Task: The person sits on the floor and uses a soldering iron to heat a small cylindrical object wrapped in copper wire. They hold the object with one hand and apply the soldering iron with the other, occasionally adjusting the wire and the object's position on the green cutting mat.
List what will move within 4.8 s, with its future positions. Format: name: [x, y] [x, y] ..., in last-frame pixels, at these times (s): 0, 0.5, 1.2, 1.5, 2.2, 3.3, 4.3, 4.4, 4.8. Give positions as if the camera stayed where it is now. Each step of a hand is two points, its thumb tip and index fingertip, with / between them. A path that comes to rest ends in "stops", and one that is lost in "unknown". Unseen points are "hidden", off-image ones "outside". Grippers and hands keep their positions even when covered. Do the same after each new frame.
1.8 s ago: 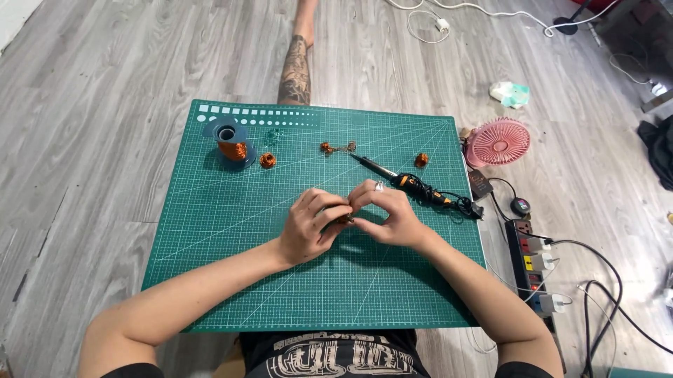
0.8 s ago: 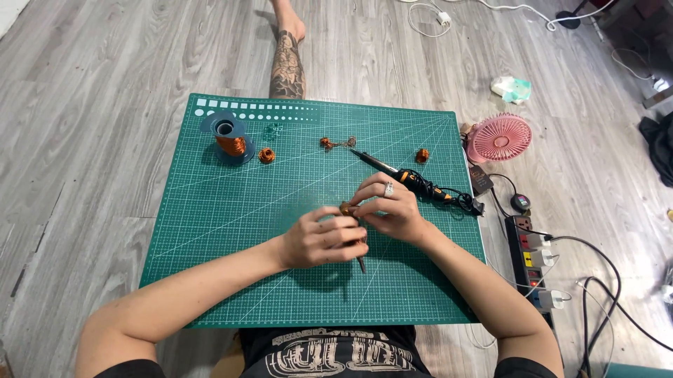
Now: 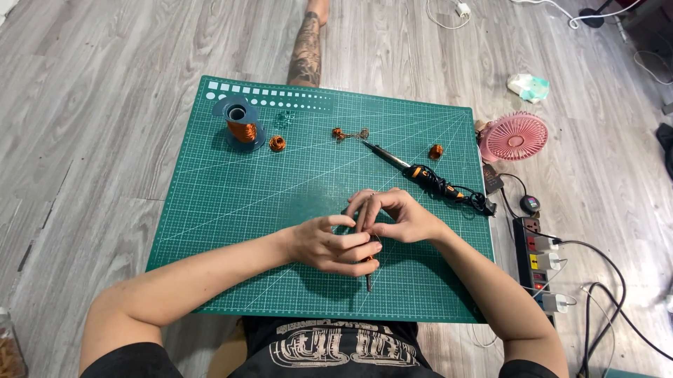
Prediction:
copper-wound motor armature: [368, 250] [369, 248] [370, 255] [371, 255] [351, 185] [334, 171] stops
left hand: [371, 256]/[373, 261] [370, 259]/[377, 269] [374, 279]/[374, 283] [372, 283]/[375, 285] [350, 183]/[347, 166] [327, 160]/[321, 151] [337, 162]/[330, 153] [338, 165]/[332, 154] [331, 162]/[326, 153]
right hand: [363, 230]/[369, 231] [355, 219]/[350, 221] [369, 213]/[363, 209] [378, 207]/[369, 203] [395, 164]/[397, 158] [373, 181]/[372, 166] [387, 169]/[394, 149] [393, 161]/[391, 149] [403, 158]/[401, 146]

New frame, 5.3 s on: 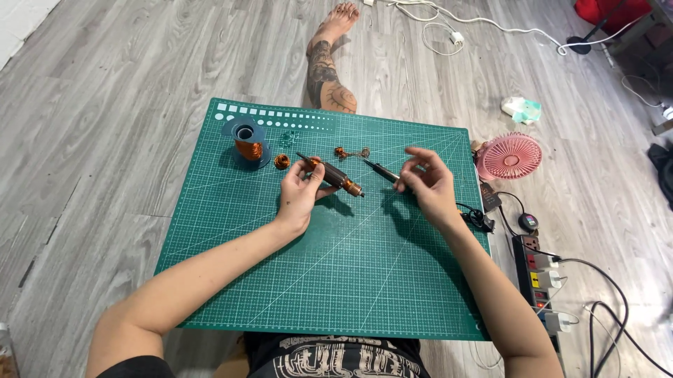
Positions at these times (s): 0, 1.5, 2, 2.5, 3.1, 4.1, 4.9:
copper-wound motor armature: [331, 175] [337, 200] [345, 203] [347, 213] [348, 223] [351, 230] [349, 222]
left hand: [319, 163]/[319, 161] [347, 197]/[346, 178] [362, 209]/[362, 189] [365, 217]/[366, 200] [363, 223]/[369, 210] [363, 226]/[373, 215] [361, 222]/[364, 206]
right hand: [405, 173]/[407, 148] [396, 186]/[400, 183] [377, 193]/[369, 187] [374, 199]/[364, 202] [371, 204]/[372, 202] [372, 205]/[377, 201] [374, 199]/[372, 200]

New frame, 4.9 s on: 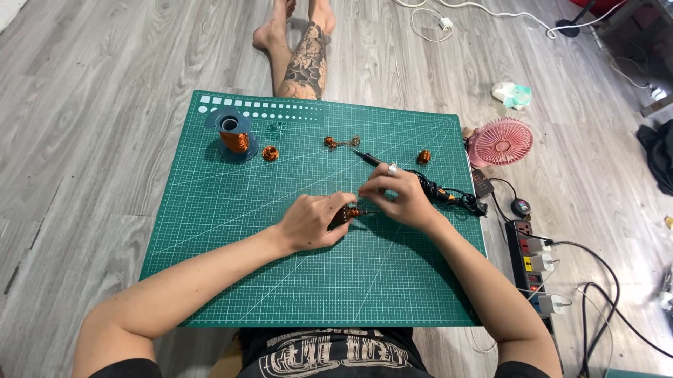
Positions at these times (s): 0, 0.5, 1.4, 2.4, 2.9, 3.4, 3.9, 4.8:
copper-wound motor armature: [339, 216] [326, 195] [333, 211] [332, 214] [331, 215] [327, 203] [328, 201] [337, 207]
left hand: [350, 216]/[353, 199] [339, 193]/[338, 183] [344, 208]/[352, 199] [350, 214]/[346, 207] [342, 218]/[348, 201] [347, 205]/[346, 194] [352, 208]/[348, 191] [350, 207]/[356, 182]
right hand: [363, 192]/[361, 194] [356, 205]/[348, 200] [357, 195]/[353, 194] [351, 206]/[349, 214] [353, 204]/[355, 203] [351, 201]/[348, 197] [355, 191]/[349, 200] [361, 189]/[358, 191]

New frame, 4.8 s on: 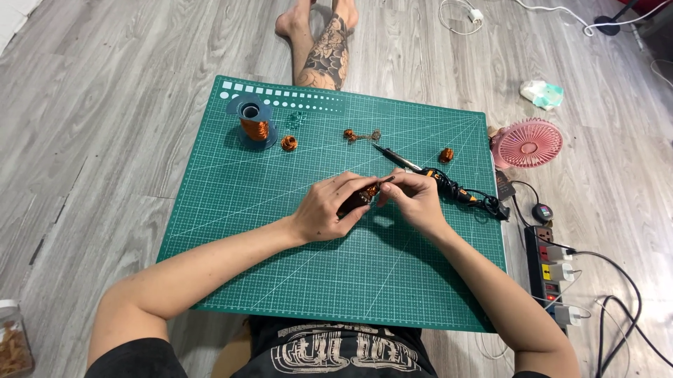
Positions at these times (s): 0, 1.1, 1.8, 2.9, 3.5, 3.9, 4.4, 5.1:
copper-wound motor armature: [354, 202] [370, 226] [375, 241] [376, 242] [372, 235] [374, 243] [374, 238] [374, 237]
left hand: [368, 203]/[376, 178] [378, 232]/[386, 232] [383, 262]/[390, 267] [381, 264]/[392, 270] [381, 251]/[395, 260] [381, 266]/[392, 272] [381, 257]/[393, 265] [382, 262]/[393, 266]
right hand: [380, 185]/[377, 187] [375, 191]/[372, 190] [369, 199]/[370, 197] [371, 192]/[360, 181] [431, 161]/[388, 173] [398, 188]/[366, 195] [440, 152]/[420, 152] [381, 214]/[379, 207]

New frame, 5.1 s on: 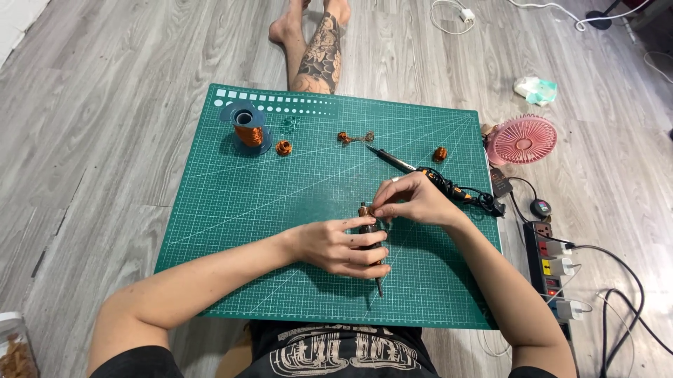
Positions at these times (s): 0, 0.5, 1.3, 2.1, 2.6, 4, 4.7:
copper-wound motor armature: [370, 238] [372, 239] [371, 240] [371, 251] [368, 221] [347, 192] [340, 183]
left hand: [378, 264]/[389, 267] [378, 266]/[390, 268] [379, 262]/[390, 267] [376, 279]/[386, 279] [371, 227]/[383, 226] [359, 195]/[363, 172] [350, 184]/[353, 161]
right hand: [376, 215]/[375, 208] [377, 211]/[374, 209] [392, 171]/[391, 161] [368, 204]/[365, 206] [415, 158]/[406, 154] [387, 172]/[394, 149] [366, 202]/[357, 197]

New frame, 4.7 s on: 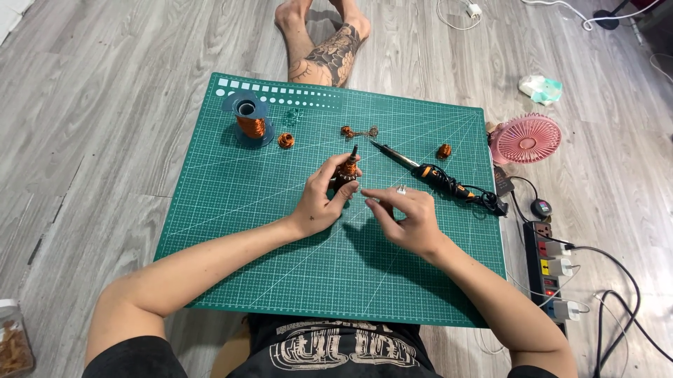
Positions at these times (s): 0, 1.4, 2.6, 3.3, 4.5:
copper-wound motor armature: [345, 177] [348, 186] [347, 191] [351, 204] [342, 185]
left hand: [355, 179]/[358, 155] [361, 185]/[362, 172] [363, 193]/[366, 177] [364, 204]/[372, 192] [358, 185]/[357, 170]
right hand: [371, 198]/[362, 193] [388, 176]/[377, 174] [379, 183]/[378, 182] [379, 184]/[380, 181] [372, 198]/[364, 191]

